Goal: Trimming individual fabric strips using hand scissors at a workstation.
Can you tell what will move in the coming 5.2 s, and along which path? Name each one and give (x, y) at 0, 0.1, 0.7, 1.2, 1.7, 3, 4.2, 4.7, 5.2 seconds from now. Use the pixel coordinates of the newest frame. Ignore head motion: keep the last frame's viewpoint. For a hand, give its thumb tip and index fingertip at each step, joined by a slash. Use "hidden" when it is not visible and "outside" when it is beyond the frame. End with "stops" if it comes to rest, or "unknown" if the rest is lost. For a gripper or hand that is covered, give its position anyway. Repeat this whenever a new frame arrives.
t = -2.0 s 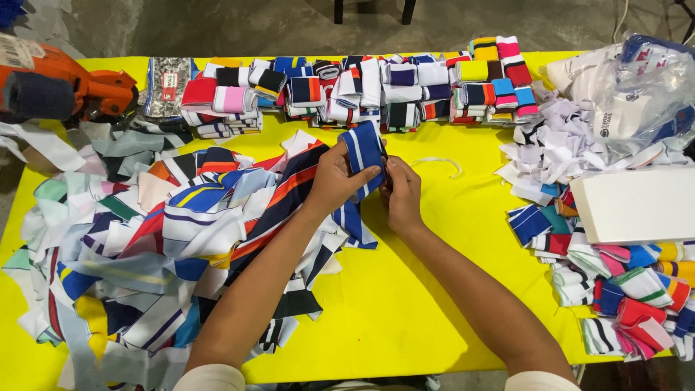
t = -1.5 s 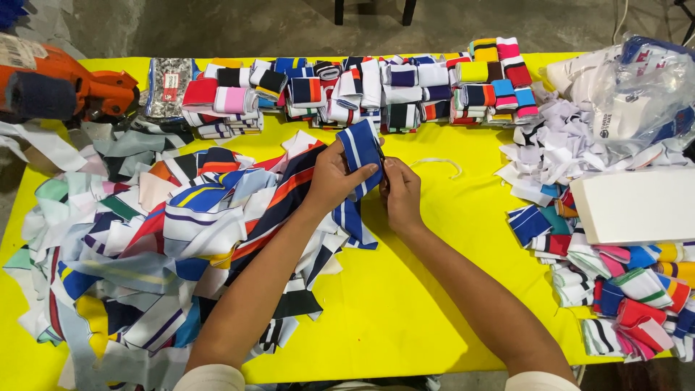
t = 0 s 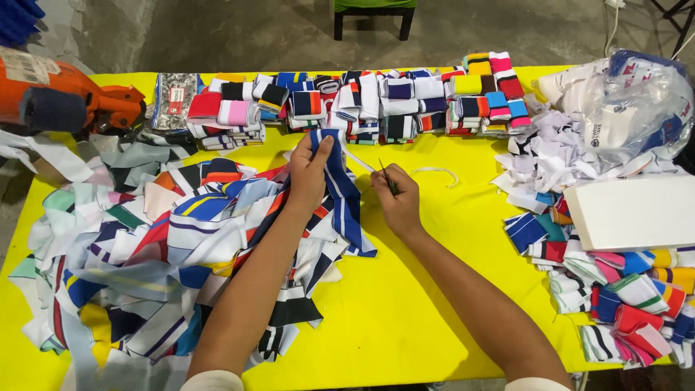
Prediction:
blue fabric strip with white stripes: (338, 179) (335, 179) (363, 181) (351, 178) (347, 176) (345, 172) stops
small black thread snips: (388, 179) (402, 174) (395, 177) (386, 179) (389, 177) (379, 173) (370, 167) (367, 176) (369, 174)
left hand: (326, 138)/(329, 139) (319, 136)/(320, 135) (364, 173)/(368, 160) (345, 148)/(354, 153) (345, 158)/(343, 148) (340, 157)/(335, 144) (342, 149)/(342, 133) (345, 155)/(339, 133) (341, 157)/(335, 132)
right hand: (374, 176)/(369, 188) (387, 164)/(382, 179) (378, 173)/(377, 172) (370, 175)/(368, 188) (373, 175)/(370, 187) (373, 173)/(370, 171) (382, 172)/(367, 172) (378, 180)/(362, 198) (380, 177)/(368, 202)

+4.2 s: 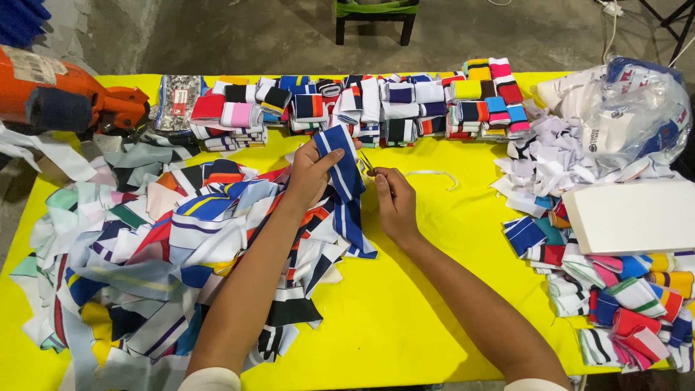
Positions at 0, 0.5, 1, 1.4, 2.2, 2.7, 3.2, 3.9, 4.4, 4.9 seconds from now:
blue fabric strip with white stripes: (343, 169) (348, 170) (347, 169) (354, 166) (359, 169) (357, 169) (357, 167) stops
left hand: (344, 151)/(344, 135) (347, 158)/(341, 135) (343, 160)/(336, 134) (355, 168)/(348, 140) (366, 173)/(354, 143) (361, 175)/(355, 146) (365, 172)/(358, 143) (363, 170)/(352, 143) stops
right hand: (383, 175)/(368, 175) (379, 182)/(362, 200) (381, 180)/(369, 204) (384, 179)/(366, 201) (387, 179)/(370, 199) stops

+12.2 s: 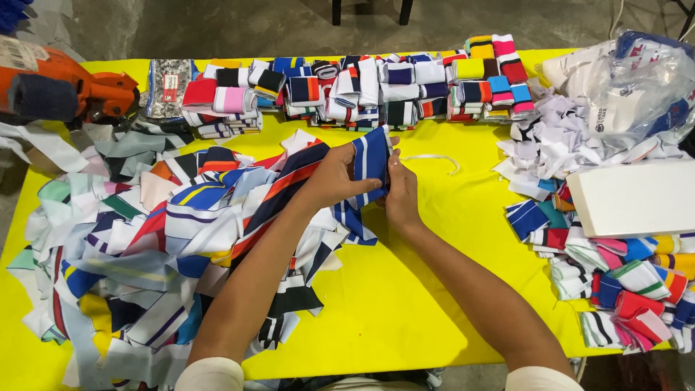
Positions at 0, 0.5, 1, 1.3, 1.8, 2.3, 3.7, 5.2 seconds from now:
blue fabric strip with white stripes: (369, 172) (371, 172) (353, 162) (363, 173) (332, 190) (320, 192) (334, 200) (346, 182)
small black thread snips: (391, 161) (392, 160) (403, 149) (422, 142) (403, 159) (503, 120) (368, 174) (385, 155)
thin white fabric trimming: (433, 156) (433, 156) (433, 156) (413, 159) (369, 164) (415, 139) (434, 182) (434, 182)
left hand: (371, 182)/(365, 143) (371, 187)/(365, 145) (358, 171)/(352, 128) (373, 191)/(369, 139) (321, 145)/(345, 151) (295, 140)/(319, 136) (311, 177)/(324, 180) (344, 159)/(348, 157)
right hand: (396, 155)/(380, 179) (397, 155)/(380, 179) (414, 151)/(394, 171) (403, 136)/(399, 144) (391, 173)/(387, 178) (482, 131)/(494, 149) (347, 183)/(346, 185) (361, 160)/(361, 164)

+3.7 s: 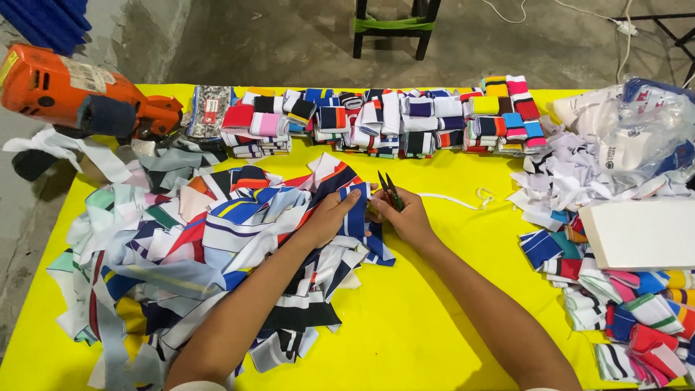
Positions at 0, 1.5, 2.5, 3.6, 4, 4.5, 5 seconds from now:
blue fabric strip with white stripes: (356, 217) (370, 201) (366, 206) (358, 194) (354, 189) (361, 186) (359, 186)
small black thread snips: (392, 194) (408, 178) (402, 180) (383, 184) (383, 189) stops
left hand: (336, 194)/(347, 199) (369, 180)/(373, 178) (359, 166)/(369, 183) (351, 175)/(346, 156) (349, 176)/(343, 152) (361, 186)/(353, 157) (374, 182)/(359, 154)
right hand: (372, 202)/(370, 203) (386, 181)/(385, 185) (378, 186)/(378, 186) (393, 188)/(374, 189) (393, 193)/(373, 192) (390, 193)/(371, 200) (391, 194)/(372, 209)

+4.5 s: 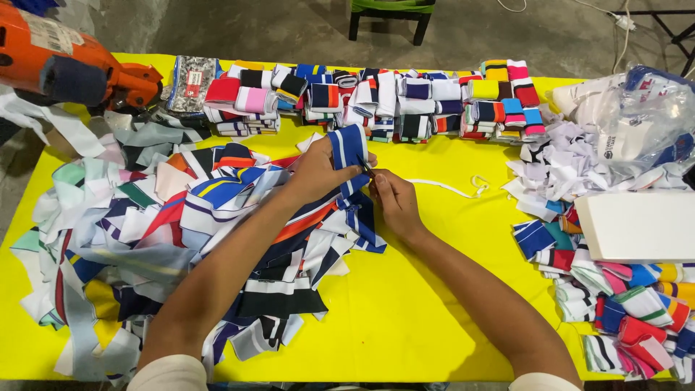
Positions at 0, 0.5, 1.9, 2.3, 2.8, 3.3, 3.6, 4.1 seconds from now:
blue fabric strip with white stripes: (351, 168) (348, 168) (347, 175) (329, 169) (344, 169) (342, 168) (348, 169) (355, 168)
small black thread snips: (369, 172) (368, 174) (384, 168) (364, 178) (365, 175) (366, 174) (371, 171) (377, 171)
left hand: (350, 168)/(343, 137) (365, 164)/(349, 134) (340, 160)/(339, 140) (329, 136)/(324, 122) (341, 154)/(340, 135) (342, 151)/(335, 133) (353, 155)/(342, 133) (361, 167)/(346, 140)
right hand: (381, 176)/(360, 183) (382, 177)/(361, 192) (394, 167)/(370, 171) (371, 174)/(356, 181) (376, 178)/(355, 181) (379, 177)/(355, 180) (382, 176)/(357, 179) (385, 177)/(362, 187)

